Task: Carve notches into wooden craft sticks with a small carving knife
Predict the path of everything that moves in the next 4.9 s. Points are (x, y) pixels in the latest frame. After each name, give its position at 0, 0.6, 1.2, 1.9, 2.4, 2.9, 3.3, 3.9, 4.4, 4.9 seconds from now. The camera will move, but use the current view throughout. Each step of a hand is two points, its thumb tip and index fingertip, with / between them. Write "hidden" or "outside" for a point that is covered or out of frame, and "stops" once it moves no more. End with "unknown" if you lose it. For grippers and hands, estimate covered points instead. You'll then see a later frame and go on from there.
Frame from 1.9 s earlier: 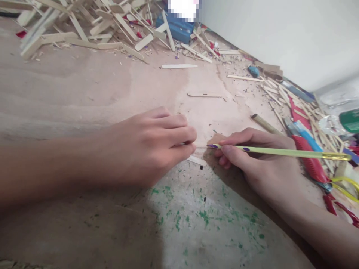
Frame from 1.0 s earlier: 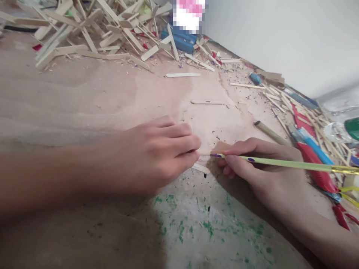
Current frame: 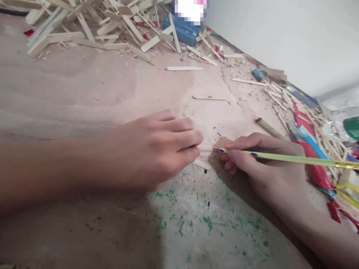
left hand: (185, 147)/(191, 157) (188, 146)/(192, 156) (186, 147)/(191, 155) (188, 147)/(194, 154) (188, 148)/(195, 154) (185, 146)/(193, 156) (185, 148)/(195, 155) (184, 147)/(195, 155) (184, 147)/(194, 154) (190, 155)/(194, 156)

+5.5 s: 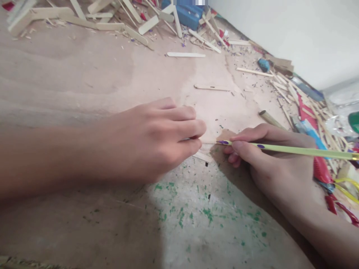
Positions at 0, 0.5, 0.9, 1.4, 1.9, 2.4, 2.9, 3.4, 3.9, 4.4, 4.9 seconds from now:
yellow-green pencil: (291, 150) (294, 151) (286, 152) (283, 151) (283, 151) (282, 151) (283, 151) (285, 151) (287, 151) stops
right hand: (228, 142)/(232, 147) (229, 140)/(234, 144) (223, 139)/(225, 142) (220, 141)/(220, 142) (220, 139)/(221, 139) (221, 138)/(223, 138) (220, 139)/(222, 141) (223, 140)/(223, 142) (225, 139)/(226, 141) (226, 140)/(228, 143) (228, 139)/(231, 143)

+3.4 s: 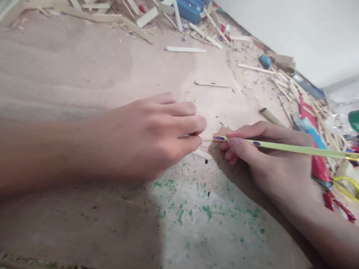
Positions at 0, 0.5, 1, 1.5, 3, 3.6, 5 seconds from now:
wooden craft stick: (206, 143) (206, 143) (206, 143) (206, 144) (205, 144) (205, 143) (221, 143)
left hand: (192, 145)/(193, 145) (193, 147)/(193, 146) (193, 147)/(192, 146) (192, 147)/(193, 145) (193, 148)/(192, 147) (193, 145)/(190, 147) (185, 140)/(206, 149)
right hand: (223, 138)/(223, 140) (225, 136)/(226, 139) (226, 137)/(229, 140) (228, 136)/(232, 141) (227, 135)/(232, 139) (228, 136)/(232, 141) (248, 127)/(232, 128)

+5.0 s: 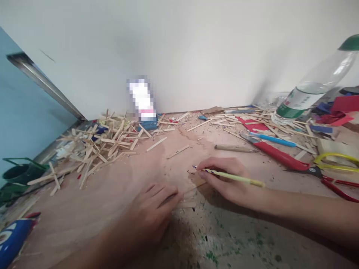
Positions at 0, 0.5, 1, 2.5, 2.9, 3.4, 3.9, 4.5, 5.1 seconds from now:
yellow-green pencil: (229, 176) (189, 166) (186, 154) stops
wooden-handled carving knife: (236, 149) (236, 149) (235, 147) (208, 176) (211, 181) (212, 179) (213, 178) (209, 180) (208, 181)
wooden craft stick: (191, 189) (197, 189) (194, 186) (182, 196) stops
left hand: (167, 200)/(184, 199) (170, 201)/(185, 200) (185, 208)/(183, 194) (170, 197)/(178, 202) (180, 213)/(177, 200) (181, 212)/(172, 207) (179, 210)/(170, 209) (180, 210)/(172, 207) (180, 209)/(170, 210)
right hand: (198, 171)/(194, 174) (196, 167)/(197, 158) (226, 154)/(226, 143) (188, 186)/(186, 184) (190, 188)/(187, 188) (192, 188)/(187, 188) (193, 188)/(192, 190) (190, 188)/(185, 189) (189, 188)/(185, 188)

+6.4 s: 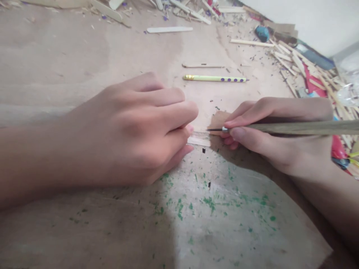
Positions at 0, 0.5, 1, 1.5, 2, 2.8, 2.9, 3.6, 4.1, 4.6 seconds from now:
wooden-handled carving knife: (292, 128) (290, 121) (301, 129) (290, 129) (307, 130) (290, 144) (291, 145) (290, 146) (297, 146) (289, 153)
wooden craft stick: (201, 132) (203, 130) (204, 129) (206, 143) (199, 145) (198, 150) stops
wooden craft stick: (194, 140) (194, 140) (194, 140) (193, 163) (195, 180) stops
left hand: (188, 143)/(164, 145) (191, 141)/(169, 143) (192, 138)/(177, 144) (198, 143)/(186, 155) (204, 153)/(190, 130) (197, 165)/(211, 124) (197, 165)/(210, 126) (207, 172)/(215, 122) (203, 175)/(212, 120) (206, 177)/(211, 123)
right hand: (222, 130)/(223, 133) (220, 124)/(219, 122) (229, 120)/(228, 124) (229, 118)/(223, 123) (232, 120)/(229, 127) (217, 135)/(215, 139) (218, 134)/(215, 138) (220, 136)/(218, 140) (222, 135)/(220, 140) (218, 145)/(219, 151)

